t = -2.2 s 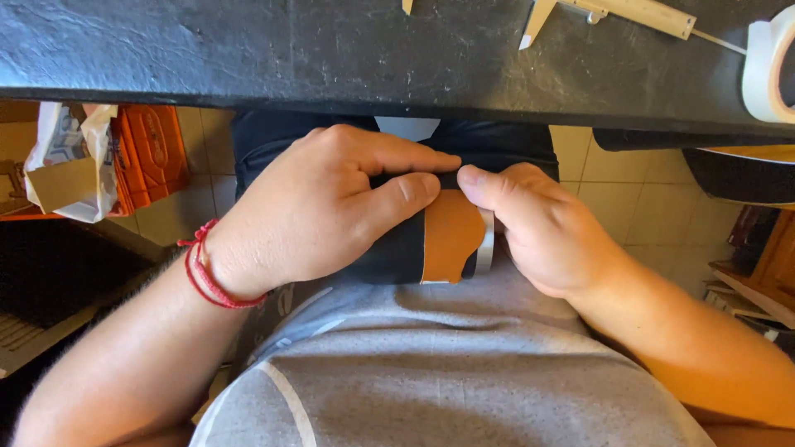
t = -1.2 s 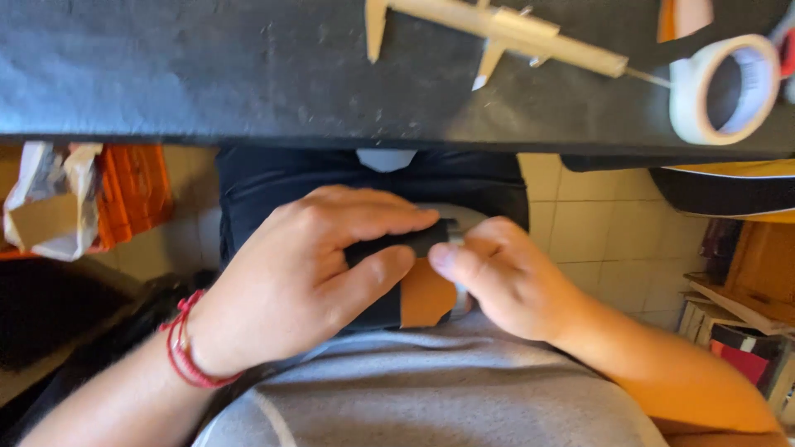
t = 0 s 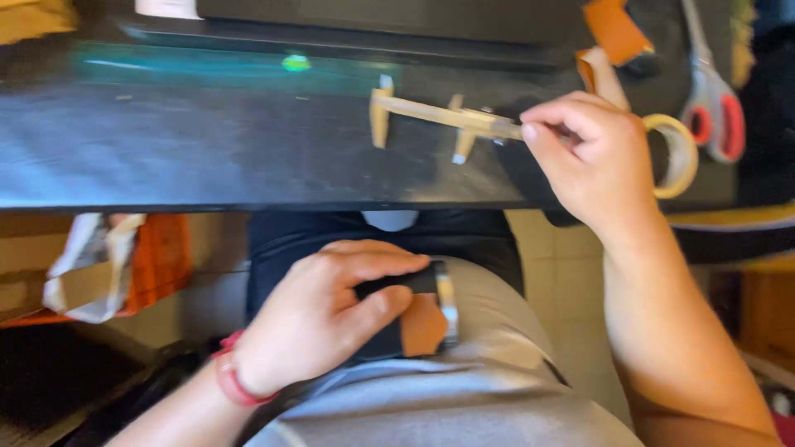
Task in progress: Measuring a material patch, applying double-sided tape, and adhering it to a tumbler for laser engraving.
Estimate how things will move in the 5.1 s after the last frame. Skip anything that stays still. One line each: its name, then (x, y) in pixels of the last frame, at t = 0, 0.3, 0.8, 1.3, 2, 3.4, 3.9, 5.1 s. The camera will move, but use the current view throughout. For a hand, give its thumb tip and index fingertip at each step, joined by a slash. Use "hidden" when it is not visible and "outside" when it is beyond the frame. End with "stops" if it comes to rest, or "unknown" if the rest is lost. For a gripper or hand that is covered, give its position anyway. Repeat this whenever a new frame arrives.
black tumbler with steel rim: (391, 313) (366, 308) (357, 266) (369, 262) (359, 194) (295, 123) stops
orange leather patch: (422, 324) (402, 306) (364, 232) (346, 213) (330, 202) hidden (353, 188) (353, 188)
roll of white tape: (668, 156) (668, 156) (668, 156) (668, 156) (668, 156) (461, 197) (513, 232) (665, 169)
left hand: (405, 287)/(425, 267) (367, 274)/(393, 250) (349, 218)/(380, 212) (286, 212)/(303, 168) (366, 266)/(320, 135) (413, 220)/(400, 220) (470, 279)/(451, 262) (370, 272)/(363, 195)
right hand: (532, 125)/(524, 128) (447, 268)/(436, 260) (398, 270)/(392, 263) (418, 237)/(401, 240) (470, 244)/(460, 198) (460, 255)/(471, 231) (493, 256)/(506, 276) (465, 288)/(456, 276)

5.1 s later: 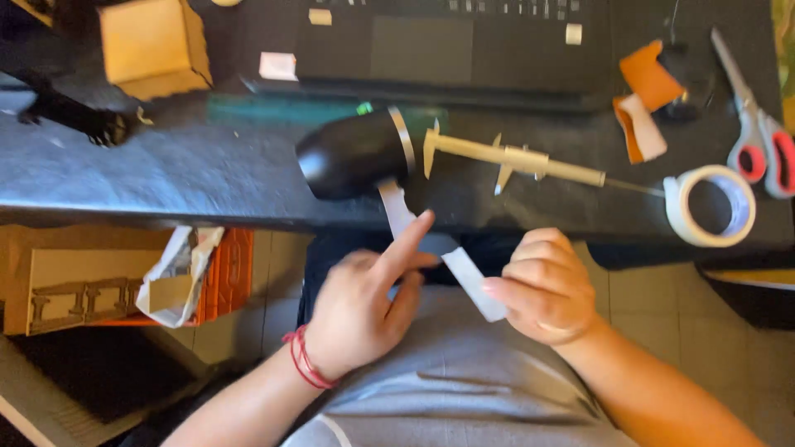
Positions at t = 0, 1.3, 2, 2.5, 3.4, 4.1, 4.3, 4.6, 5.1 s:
black tumbler with steel rim: (355, 153) (359, 145) (363, 172) (417, 321) (437, 328) (449, 319) (448, 316) (442, 316) (442, 320)
orange leather patch: (397, 211) (384, 147) (394, 179) (446, 327) (469, 340) (468, 317) (466, 314) (466, 324) (473, 347)
strip of white tape: (475, 284) (500, 240) (497, 226) (493, 228) (471, 257) (462, 249) (462, 249) (461, 251) (518, 300)
left hand: (409, 273)/(407, 205) (373, 127)/(375, 122) (386, 165)/(387, 125) (440, 272)/(460, 273) (460, 308)/(476, 288) (472, 360)/(453, 278) (474, 353)/(456, 273) (459, 305)/(455, 280) (454, 337)/(454, 291)
right hand: (493, 293)/(485, 282) (504, 250)/(504, 248) (499, 262)/(494, 238) (491, 285)/(489, 235) (463, 292)/(459, 259) (461, 273)/(448, 245) (461, 274)/(447, 244) (464, 280)/(449, 247) (527, 292)/(514, 218)

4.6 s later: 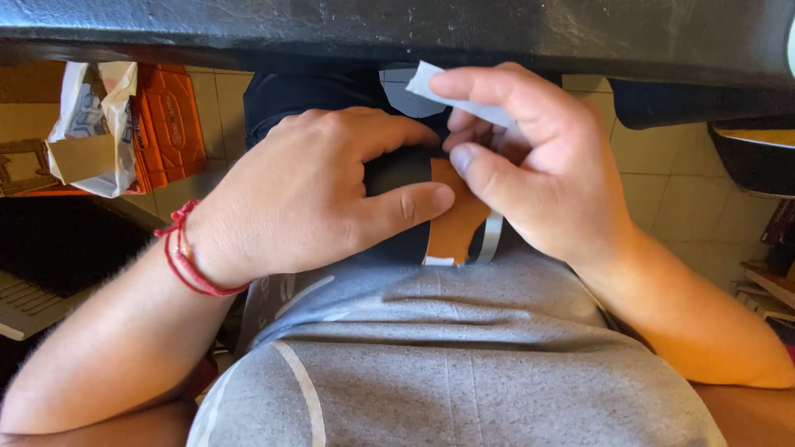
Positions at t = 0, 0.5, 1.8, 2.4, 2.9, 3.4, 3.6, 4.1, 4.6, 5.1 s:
black tumbler with steel rim: (420, 209) (420, 221) (413, 220) (411, 210) (411, 208) (412, 200) (415, 203) (413, 203) (393, 179) (444, 137)
orange leather patch: (455, 214) (464, 251) (461, 256) (461, 248) (460, 245) (465, 226) (464, 228) (464, 229) (429, 186) (415, 97)
strip of white tape: (457, 97) (565, 196) (462, 171) (444, 180) (443, 194) (438, 179) (440, 182) (440, 182) (410, 141) hidden
left hand: (448, 192)/(443, 148) (436, 244)/(441, 169) (454, 228)/(435, 173) (448, 238)/(406, 140) (450, 234)/(427, 149) (450, 250)/(433, 133) (451, 251)/(432, 137) (452, 252)/(433, 138) (420, 210)/(416, 119) (384, 101)/(439, 64)
right hand: (458, 148)/(437, 90) (587, 181)/(597, 6) (459, 212)/(310, 79) (444, 159)/(343, 7) (439, 157)/(362, 14) (485, 193)/(449, 199) (490, 200)/(449, 203) (493, 200)/(432, 205) (505, 167)/(472, 138) (506, 174)/(513, 3)

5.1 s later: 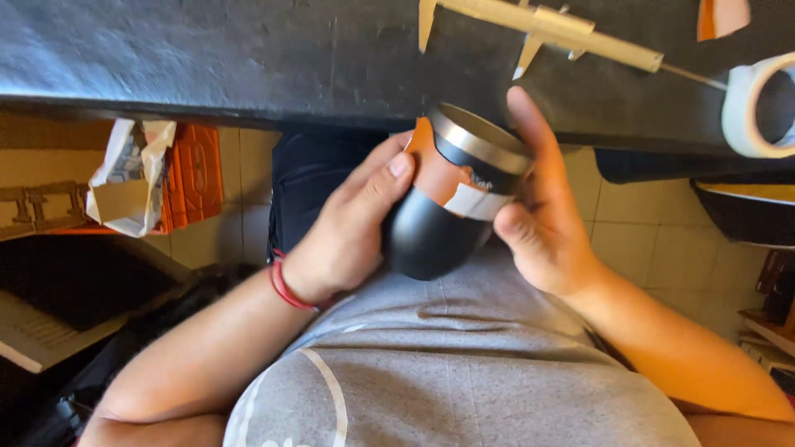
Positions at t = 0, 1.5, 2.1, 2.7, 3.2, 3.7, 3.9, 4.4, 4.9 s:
black tumbler with steel rim: (452, 192) (464, 153) (495, 98) (507, 89) (451, 185) (454, 154) (459, 133) (468, 91) (483, 151)
orange leather patch: (431, 164) (457, 105) outside outside (477, 158) (442, 125) (429, 108) (498, 14) (560, 105)
left hand: (410, 168)/(448, 140) (386, 252)/(425, 92) (302, 237)/outside (435, 280)/(495, 217) (484, 311)/(484, 87) (473, 287)/(443, 82) (468, 256)/(435, 44) (431, 220)/(368, 27) (410, 259)/(400, 28)
right hand: (499, 220)/(501, 100) (480, 254)/(448, 145) (465, 238)/(441, 120) (464, 227)/(453, 78) (442, 270)/(419, 215) (458, 241)/(432, 154) (469, 227)/(440, 124) (503, 193)/(463, 63) (474, 249)/(483, 55)

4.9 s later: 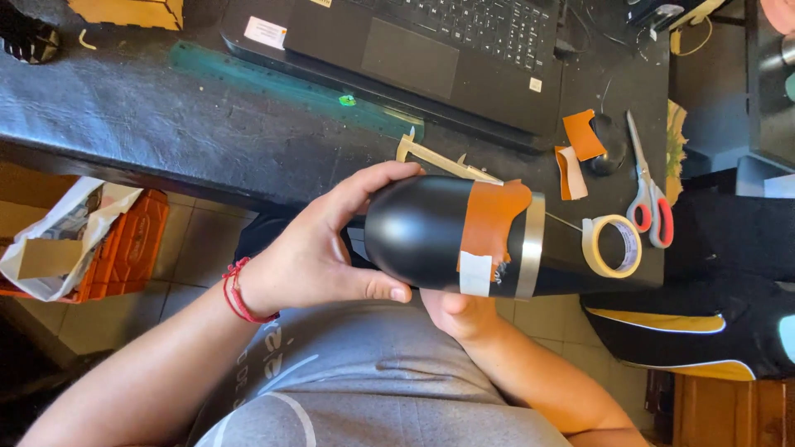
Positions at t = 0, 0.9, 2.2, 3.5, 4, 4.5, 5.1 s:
black tumbler with steel rim: (452, 236) (357, 218) (334, 158) (341, 144) (347, 145) (328, 147) (343, 148)
orange leather patch: (492, 217) (393, 206) (363, 159) (371, 125) (377, 126) (379, 162) hidden
left hand: (403, 298)/(412, 167) (313, 263)/(305, 152) (319, 209)/(309, 104) (327, 207)/(293, 99) (325, 205)/(292, 95) (335, 195)/(283, 65) (357, 196)/(327, 79)
right hand: (446, 292)/(451, 188) (377, 270)/(418, 166) (359, 204)/(394, 125) (377, 194)/(414, 103) (383, 185)/(415, 102) (335, 208)/(357, 130) (335, 197)/(373, 123)

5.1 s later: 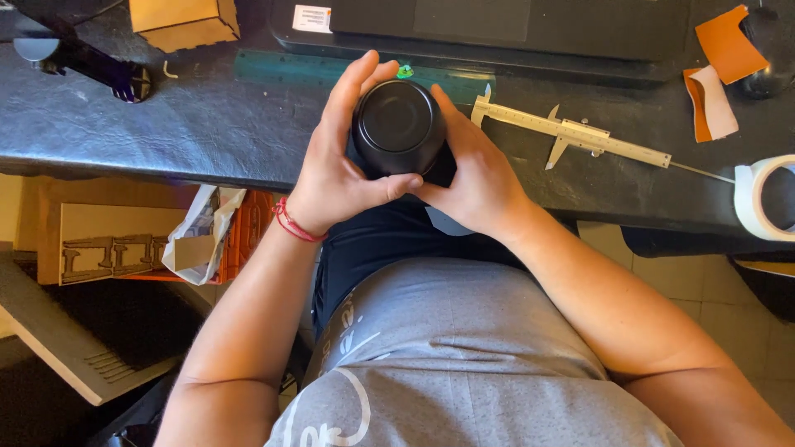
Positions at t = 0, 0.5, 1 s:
left hand: (420, 182)/(370, 59) (408, 195)/(376, 72) (408, 196)/(365, 63)
right hand: (400, 182)/(432, 92) (464, 162)/(467, 87) (604, 150)/(603, 118)

